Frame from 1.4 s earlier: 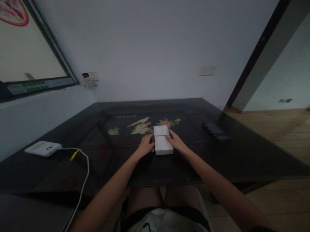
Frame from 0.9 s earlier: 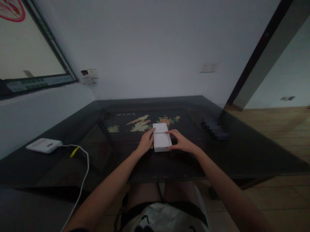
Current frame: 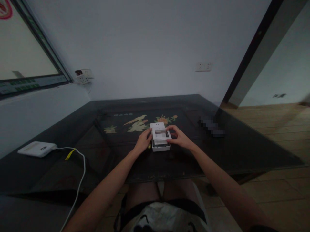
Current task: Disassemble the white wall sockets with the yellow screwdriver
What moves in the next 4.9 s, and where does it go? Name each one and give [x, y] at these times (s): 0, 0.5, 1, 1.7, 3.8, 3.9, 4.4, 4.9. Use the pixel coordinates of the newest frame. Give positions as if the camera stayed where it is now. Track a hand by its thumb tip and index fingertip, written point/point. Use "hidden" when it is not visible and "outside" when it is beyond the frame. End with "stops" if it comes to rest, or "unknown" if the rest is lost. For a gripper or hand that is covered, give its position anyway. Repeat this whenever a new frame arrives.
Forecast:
white square faceplate frame: [162, 135] [176, 130] [174, 131] [174, 131] [127, 136] stops
white square faceplate frame: [157, 126] [157, 126] [160, 127] [160, 126] [117, 130] [117, 130] [115, 131] [115, 131]
left hand: [152, 134]/[154, 129] [152, 134]/[153, 129] [162, 132]/[162, 124] [163, 132]/[162, 122] [122, 131]/[117, 126] [121, 130]/[117, 126] [149, 134]/[148, 132] [149, 139]/[148, 135]
right hand: [166, 140]/[167, 131] [179, 133]/[182, 128] [176, 137]/[177, 130] [176, 137]/[177, 130] [127, 129]/[128, 127] [129, 128]/[129, 126] [168, 125]/[166, 126] [164, 140]/[163, 134]

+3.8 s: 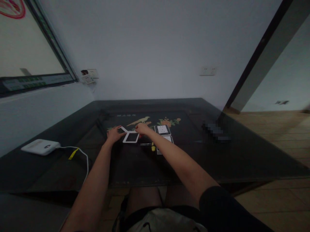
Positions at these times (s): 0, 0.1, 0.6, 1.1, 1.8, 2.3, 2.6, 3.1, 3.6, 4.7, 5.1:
yellow and black screwdriver: [153, 145] [153, 145] [153, 145] [153, 145] [152, 135] [172, 131] [190, 123] [197, 127] [191, 129] [188, 134] [189, 131]
left hand: [125, 132]/[121, 127] [124, 131]/[121, 126] [153, 136]/[152, 134] [154, 142]/[152, 137] [153, 131]/[153, 129] [168, 134]/[166, 128] [170, 142]/[172, 136] [172, 150]/[172, 136] [173, 147]/[173, 136] stops
right hand: [132, 130]/[133, 129] [134, 129]/[134, 128] [174, 128]/[172, 129] [170, 143]/[168, 137] [170, 139]/[169, 136] [170, 136]/[171, 127] [188, 123]/[189, 122] [198, 121]/[200, 120] [191, 123]/[193, 122] [184, 128]/[191, 129] [186, 125]/[191, 126]

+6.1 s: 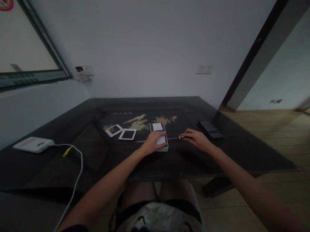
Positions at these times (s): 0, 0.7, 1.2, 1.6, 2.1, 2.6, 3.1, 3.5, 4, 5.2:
yellow and black screwdriver: [185, 136] [184, 135] [184, 134] [183, 139] [183, 134] [182, 136] [184, 144] [181, 153] [182, 151] [186, 132]
right hand: [184, 139]/[179, 137] [182, 137]/[178, 136] [181, 135]/[178, 136] [180, 139]/[178, 140] [180, 136]/[178, 135] [179, 138]/[176, 138] [181, 144]/[180, 144] [177, 150]/[176, 153] [179, 148]/[179, 150] [184, 134]/[181, 133]

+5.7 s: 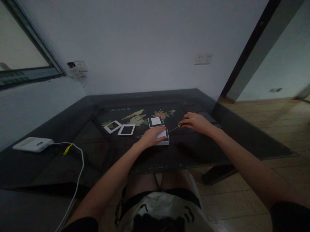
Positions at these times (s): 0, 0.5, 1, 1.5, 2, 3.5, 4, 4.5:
yellow and black screwdriver: [184, 124] [185, 127] [185, 135] [185, 128] [185, 135] [177, 147] [186, 142] [189, 132]
right hand: [182, 126]/[179, 125] [182, 129]/[180, 128] [181, 134]/[180, 137] [182, 130]/[179, 128] [181, 135]/[181, 138] [175, 145]/[174, 150] [185, 144]/[182, 138] [187, 131]/[188, 132]

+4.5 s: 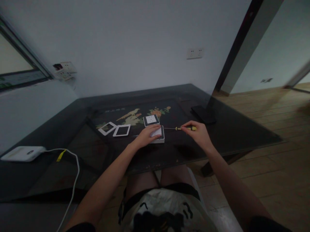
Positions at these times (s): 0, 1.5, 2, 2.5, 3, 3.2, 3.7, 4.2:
yellow and black screwdriver: [184, 128] [181, 129] [182, 131] [178, 132] [182, 128] [181, 126] [174, 115] [172, 120]
white switch rocker cover: [158, 131] [158, 131] [158, 132] [158, 131] [153, 127] [137, 123] [139, 130] [139, 129]
left hand: [160, 136]/[162, 127] [159, 133]/[162, 126] [162, 136]/[163, 126] [162, 136]/[163, 126] [157, 128]/[157, 120] [143, 126]/[141, 119] [141, 131]/[140, 122] [155, 136]/[156, 128]
right hand: [181, 128]/[182, 128] [179, 131]/[178, 131] [180, 131]/[179, 130] [176, 134]/[174, 132] [181, 129]/[180, 127] [182, 130]/[179, 124] [177, 110]/[179, 110] [173, 114]/[175, 114]

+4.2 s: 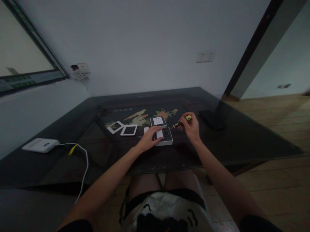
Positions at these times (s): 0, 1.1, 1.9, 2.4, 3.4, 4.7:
yellow and black screwdriver: [180, 122] [181, 124] [181, 125] [182, 123] [189, 120] [170, 114]
white switch rocker cover: [159, 134] [159, 133] [160, 134] [155, 130] hidden [145, 130]
left hand: [162, 138]/[163, 130] [162, 138]/[163, 129] [162, 138]/[164, 129] [158, 132]/[158, 124] [156, 133]/[158, 127] [162, 141]/[163, 129]
right hand: [182, 117]/[184, 116] [181, 118]/[184, 119] [182, 118]/[184, 119] [184, 117]/[186, 118] [190, 114]/[194, 112] [164, 107]/[167, 109]

